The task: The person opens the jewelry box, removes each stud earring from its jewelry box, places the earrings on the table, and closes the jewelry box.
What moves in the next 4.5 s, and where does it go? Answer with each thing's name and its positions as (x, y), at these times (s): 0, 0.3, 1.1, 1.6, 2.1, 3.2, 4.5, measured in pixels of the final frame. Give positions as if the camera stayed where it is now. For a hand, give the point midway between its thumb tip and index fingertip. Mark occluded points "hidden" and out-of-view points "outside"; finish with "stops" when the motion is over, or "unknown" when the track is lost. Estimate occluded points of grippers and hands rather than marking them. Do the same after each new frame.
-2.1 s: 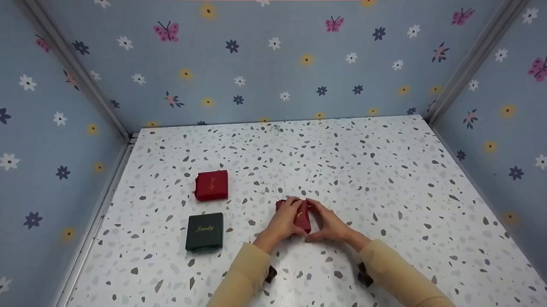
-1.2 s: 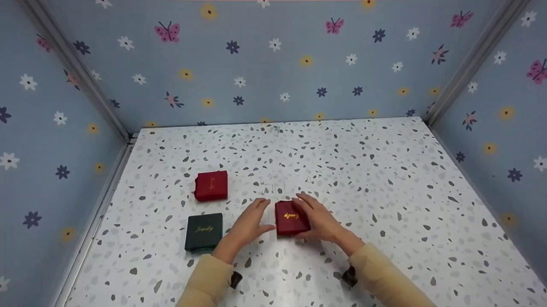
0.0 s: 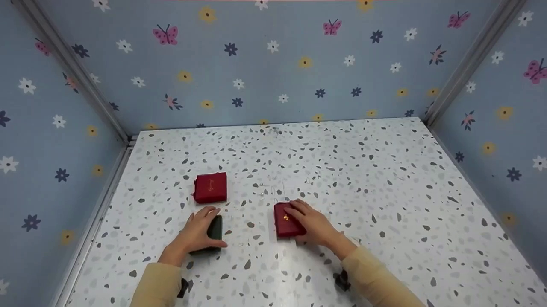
red jewelry box: (290, 219) (290, 219) (292, 220) (296, 217) (305, 210) (335, 179) (364, 175)
dark green jewelry box lid: (205, 232) (209, 234) (209, 233) (212, 230) (227, 227) (274, 222) (292, 222)
dark green jewelry box base: (206, 238) (209, 239) (210, 238) (213, 235) (228, 232) (275, 227) (292, 226)
left hand: (218, 222) (214, 227) (208, 228) (212, 227) (227, 224) (272, 219) (290, 219)
right hand: (284, 219) (285, 219) (286, 219) (291, 216) (300, 208) (330, 179) (359, 173)

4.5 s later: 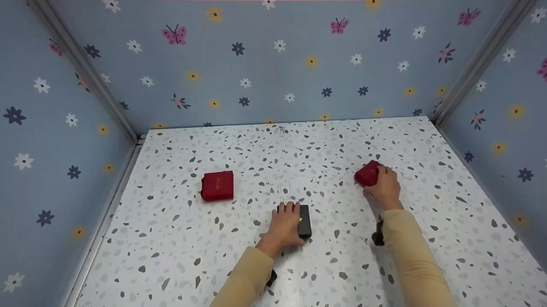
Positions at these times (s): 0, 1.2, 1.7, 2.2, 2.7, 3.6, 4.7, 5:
right hand: (366, 172) (360, 169) (350, 176) (336, 191) (322, 206) (305, 216) stops

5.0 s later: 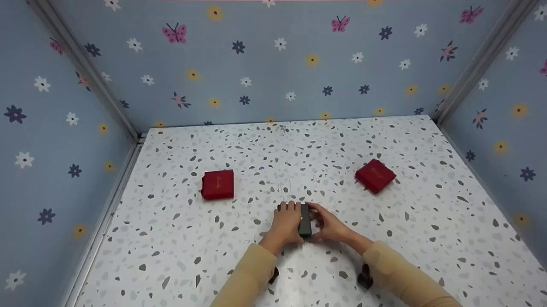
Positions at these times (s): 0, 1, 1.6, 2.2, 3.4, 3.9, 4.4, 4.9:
dark green jewelry box lid: (299, 219) (299, 218) (298, 218) (298, 218) (287, 216) (269, 217) (259, 222) (258, 224)
left hand: (295, 218) (295, 217) (294, 217) (294, 217) (285, 212) (267, 214) (259, 219) (258, 221)

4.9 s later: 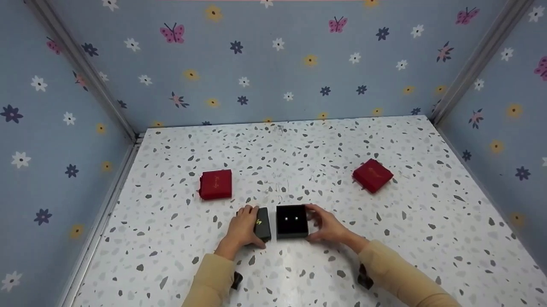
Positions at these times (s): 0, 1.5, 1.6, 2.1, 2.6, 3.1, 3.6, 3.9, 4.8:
small stud earring: (286, 219) (286, 219) (286, 219) (286, 219) (286, 218) (286, 218) (286, 218) (286, 218) (287, 204)
left hand: (256, 221) (270, 209) (272, 209) (279, 211) (281, 213) (281, 213) (281, 213) (281, 212) (281, 196)

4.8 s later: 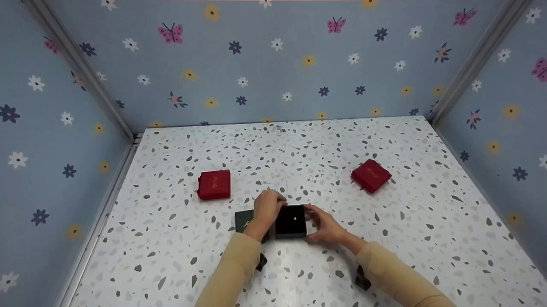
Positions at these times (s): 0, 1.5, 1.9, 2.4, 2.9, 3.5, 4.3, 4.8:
small stud earring: (285, 204) (279, 181) (277, 181) hidden hidden hidden hidden hidden
left hand: (280, 196) (272, 174) (269, 174) (268, 172) (266, 169) (266, 170) (275, 169) (284, 183)

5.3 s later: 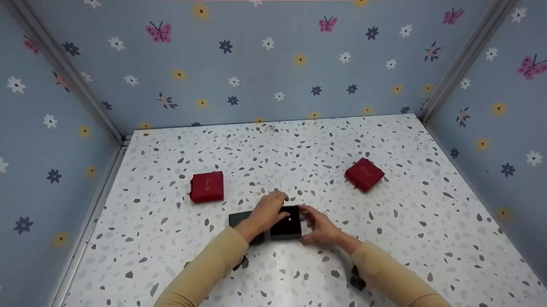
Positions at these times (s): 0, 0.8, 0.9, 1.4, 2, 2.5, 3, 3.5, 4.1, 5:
small stud earring: (290, 219) (291, 218) (291, 218) (290, 218) (284, 209) (274, 200) (272, 195) (273, 191) (274, 192) hidden
left hand: (282, 202) (286, 216) (286, 216) (283, 213) (280, 204) (269, 193) (266, 188) (267, 187) (268, 186) (259, 188)

